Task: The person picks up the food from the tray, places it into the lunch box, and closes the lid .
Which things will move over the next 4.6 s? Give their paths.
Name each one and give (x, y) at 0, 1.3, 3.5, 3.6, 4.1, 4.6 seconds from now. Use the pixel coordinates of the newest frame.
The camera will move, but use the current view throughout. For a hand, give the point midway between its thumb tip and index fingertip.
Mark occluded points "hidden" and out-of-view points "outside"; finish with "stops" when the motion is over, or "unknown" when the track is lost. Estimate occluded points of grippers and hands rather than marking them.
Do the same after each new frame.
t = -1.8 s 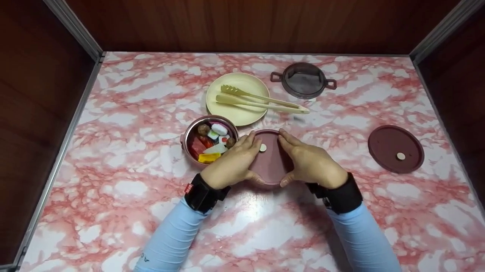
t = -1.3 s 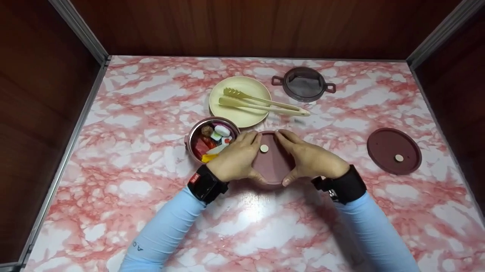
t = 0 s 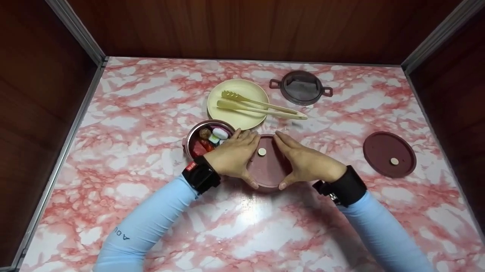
round maroon inner lid with cream valve: (390, 154) (390, 154) (381, 152) (378, 149) (351, 125) (279, 127)
left hand: (262, 158) (258, 155) (198, 131) (198, 131) (196, 126) (232, 119)
right hand: (281, 159) (290, 154) (408, 148) (407, 147) (381, 123) (308, 119)

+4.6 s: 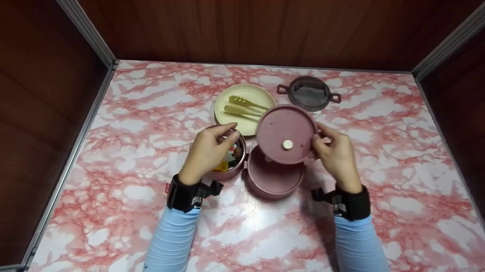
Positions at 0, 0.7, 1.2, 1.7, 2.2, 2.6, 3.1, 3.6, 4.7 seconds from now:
round maroon inner lid with cream valve: (286, 134) (255, 145) (243, 145) (235, 142) (219, 143) (218, 148) stops
left hand: (239, 126) (234, 130) (223, 129) (216, 128) (202, 131) (203, 137) (202, 138) (219, 142) (216, 144)
right hand: (316, 126) (283, 134) (272, 148) (262, 142) (245, 143) (244, 149) (246, 151) (233, 143) (236, 141)

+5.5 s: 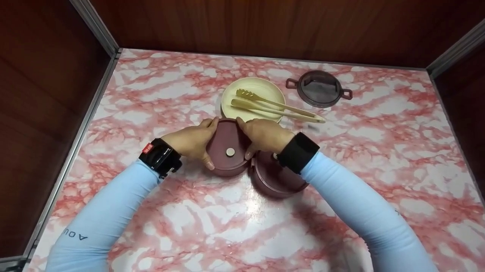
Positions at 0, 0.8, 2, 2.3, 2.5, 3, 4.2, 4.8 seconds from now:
round maroon inner lid with cream valve: (227, 144) (227, 143) (225, 144) (224, 144) (223, 144) (223, 141) (285, 145) (291, 156)
maroon steel-lined lunch box tier with food: (227, 165) (227, 165) (227, 165) (225, 169) (224, 168) (223, 166) (287, 175) (291, 184)
left hand: (222, 139) (222, 138) (218, 141) (215, 131) (209, 132) (206, 139) (265, 136) (272, 145)
right hand: (244, 136) (244, 137) (247, 141) (246, 139) (248, 136) (242, 125) (315, 131) (319, 140)

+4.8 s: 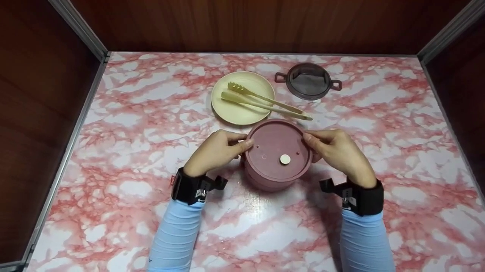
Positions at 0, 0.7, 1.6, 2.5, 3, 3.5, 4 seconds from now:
left hand: (258, 139) (258, 140) (258, 142) (257, 143) (251, 151) (251, 153) (240, 155)
right hand: (305, 133) (307, 145) (303, 153) (316, 153) (313, 153) (320, 155) (317, 161)

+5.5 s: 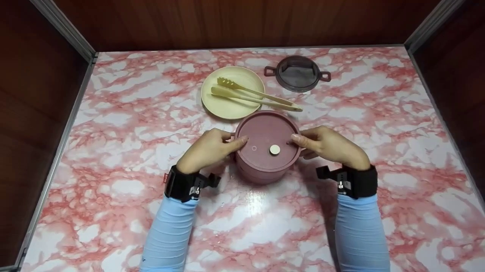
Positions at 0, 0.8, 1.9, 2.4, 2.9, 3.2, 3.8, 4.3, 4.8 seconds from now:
left hand: (245, 144) (250, 141) (250, 141) (251, 140) (251, 139) (251, 139) (253, 140) stops
right hand: (295, 137) (294, 138) (293, 140) (294, 137) (294, 137) (294, 137) (299, 129) (305, 63) (306, 66)

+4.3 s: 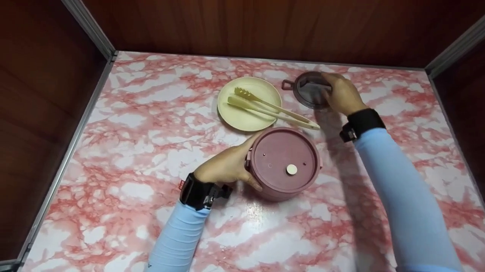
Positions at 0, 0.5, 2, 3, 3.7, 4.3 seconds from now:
transparent outer lid with handle and side clasps: (314, 90) (316, 93) (307, 146) (285, 159) stops
right hand: (326, 81) (325, 83) (317, 136) (290, 153) stops

